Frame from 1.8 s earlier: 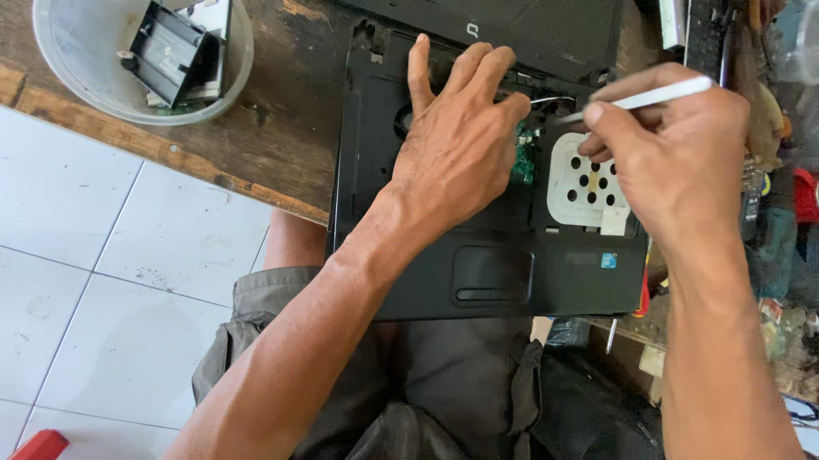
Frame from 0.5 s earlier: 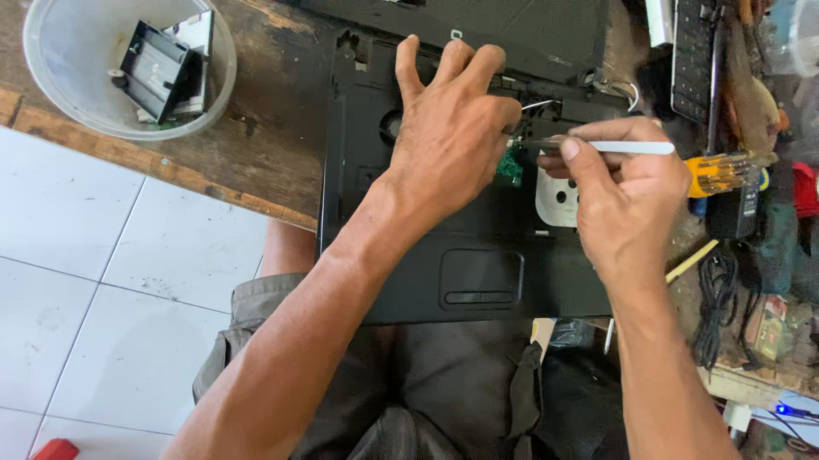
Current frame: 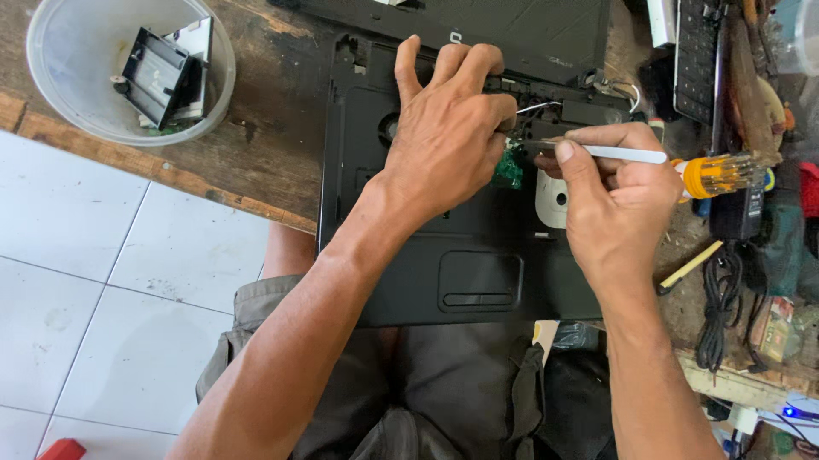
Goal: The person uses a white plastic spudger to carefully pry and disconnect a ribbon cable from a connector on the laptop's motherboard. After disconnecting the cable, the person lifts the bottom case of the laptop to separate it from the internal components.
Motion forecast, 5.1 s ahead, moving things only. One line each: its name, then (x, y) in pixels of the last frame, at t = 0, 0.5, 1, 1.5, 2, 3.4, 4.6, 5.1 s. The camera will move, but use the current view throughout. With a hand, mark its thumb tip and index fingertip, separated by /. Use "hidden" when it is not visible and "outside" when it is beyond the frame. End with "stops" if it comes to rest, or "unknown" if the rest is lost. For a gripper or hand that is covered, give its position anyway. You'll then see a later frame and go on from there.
silver metal tweezers: (592, 151) (594, 153) (589, 141) (595, 141) (595, 144) (584, 131) (593, 129) (590, 125)
left hand: (500, 129)/(501, 137) (497, 139)/(499, 139) (485, 129)/(492, 140) (482, 133)/(497, 141) (481, 133)/(501, 130) (505, 123)/(498, 143) (486, 130)/(494, 145) (496, 131)/(501, 144)
right hand: (565, 146)/(573, 147) (567, 149)/(576, 149) (564, 134)/(572, 138) (576, 133)/(585, 137) (574, 136)/(587, 140) (594, 138)/(592, 141) (579, 131)/(589, 129) (579, 131)/(590, 125)

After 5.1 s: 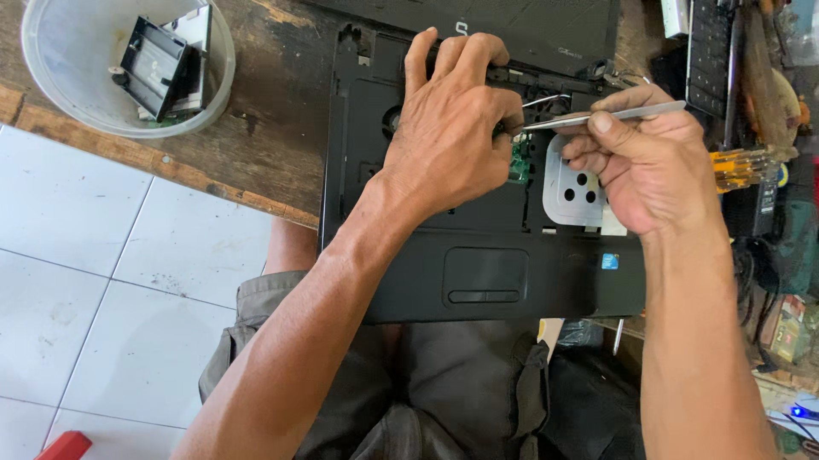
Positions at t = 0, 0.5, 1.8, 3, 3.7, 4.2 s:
silver metal tweezers: (604, 118) (608, 118) (617, 129) (625, 121) (591, 131) (627, 132)
left hand: (506, 125)/(511, 138) (498, 128)/(508, 142) (496, 145)/(508, 143) (494, 140)/(511, 134) (517, 109)/(514, 122) (510, 130)/(507, 125)
right hand: (592, 125)/(603, 118) (594, 123)/(606, 118) (588, 130)/(598, 126) (593, 124)/(602, 121) (569, 129)/(570, 134) (595, 133)/(606, 129)

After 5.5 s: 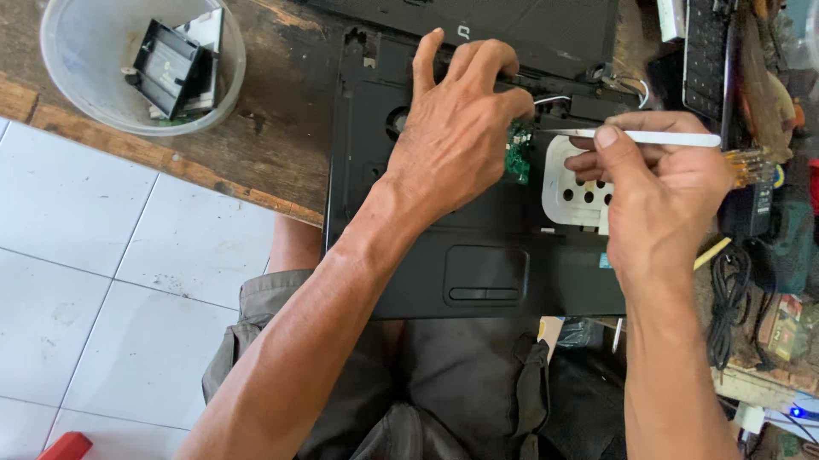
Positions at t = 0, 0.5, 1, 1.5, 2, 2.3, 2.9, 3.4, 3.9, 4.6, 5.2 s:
silver metal tweezers: (631, 135) (582, 156) (598, 146) (592, 140) (622, 132) (610, 136) (625, 128) (626, 128) (621, 123) (605, 89) (594, 75)
left hand: (521, 109)/(530, 115) (523, 117)/(535, 107) (523, 118)/(535, 104) (503, 130)/(532, 115) (522, 122)/(529, 122) (535, 148)/(508, 141) (528, 111)/(521, 130) (527, 111)/(519, 130) (496, 135)/(506, 134) (522, 98)/(521, 114) (516, 97)/(517, 112)
right hand: (602, 134)/(617, 131) (563, 147)/(565, 148) (573, 143)/(577, 144) (567, 139)/(573, 141) (608, 131)/(613, 133) (601, 132)/(605, 137) (596, 126)/(607, 126) (595, 127)/(610, 124) (593, 123)/(598, 121) (573, 98)/(575, 98) (561, 89)/(563, 95)

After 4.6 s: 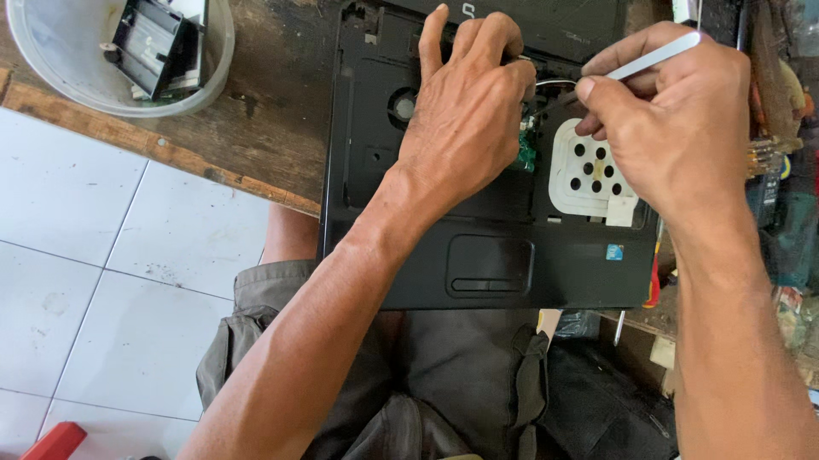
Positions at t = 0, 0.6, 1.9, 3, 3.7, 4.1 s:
silver metal tweezers: (621, 72) (610, 56) (595, 64) (604, 57) stops
left hand: (532, 80)/(530, 98) (526, 79)/(526, 96) (527, 80)/(526, 99) (523, 75)/(522, 101) (518, 89)/(525, 100) (505, 109)/(516, 106)
right hand: (586, 81)/(588, 81) (574, 71)/(576, 78) (558, 77)/(565, 81) (572, 67)/(581, 22) (572, 69)/(577, 22) (570, 80)/(571, 78)

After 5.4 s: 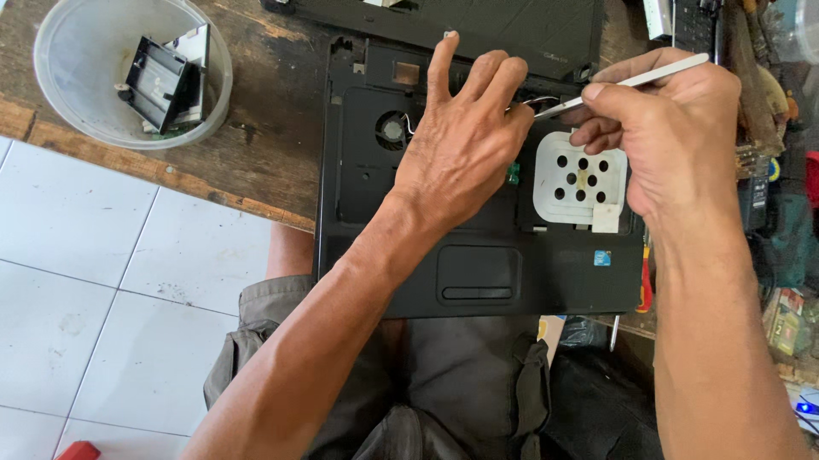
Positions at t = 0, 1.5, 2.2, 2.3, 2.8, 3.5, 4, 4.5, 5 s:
silver metal tweezers: (622, 86) (603, 139) (601, 104) (601, 103) (582, 86) (604, 113) (610, 111) (611, 130) (602, 139)
left hand: (526, 115)/(517, 124) (512, 134)/(502, 146) (499, 106)/(514, 105) (482, 130)/(508, 110) (495, 100)/(515, 92) (487, 113)/(508, 108) (528, 118)/(513, 130) (509, 121)/(495, 146) (512, 116)/(493, 144)
right hand: (584, 91)/(598, 93) (590, 134)/(601, 138) (566, 113)/(576, 110) (567, 113)/(580, 106) (556, 99)/(558, 100) (571, 116)/(579, 112) (582, 111)/(593, 109) (594, 126)/(610, 129) (587, 134)/(605, 137)

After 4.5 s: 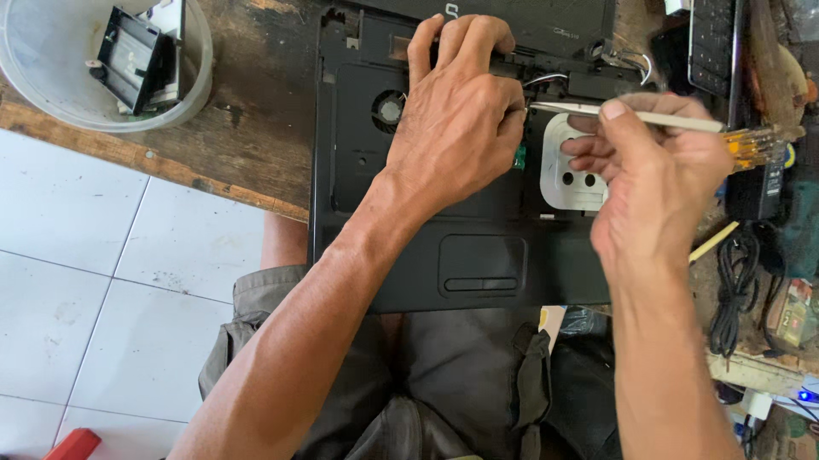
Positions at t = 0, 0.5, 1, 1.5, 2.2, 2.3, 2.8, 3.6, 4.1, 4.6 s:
silver metal tweezers: (626, 115) (616, 124) (622, 100) (595, 85) (590, 91) (594, 98) (591, 94) (612, 105) (620, 119) (611, 135)
left hand: (516, 105)/(500, 132) (519, 100)/(498, 129) (511, 115)/(502, 123) (512, 83)/(523, 81) (494, 113)/(505, 99) (500, 79)/(508, 94) (495, 86)/(499, 104) (515, 83)/(532, 91) (530, 96)/(537, 95) (504, 120)/(512, 122)
right hand: (608, 110)/(625, 113) (600, 119)/(618, 122) (594, 100)/(611, 84) (563, 90)/(565, 91) (559, 94)/(561, 96) (566, 96)/(568, 98) (561, 93)/(560, 96) (581, 104)/(594, 104) (587, 118)/(603, 114) (587, 128)/(598, 126)

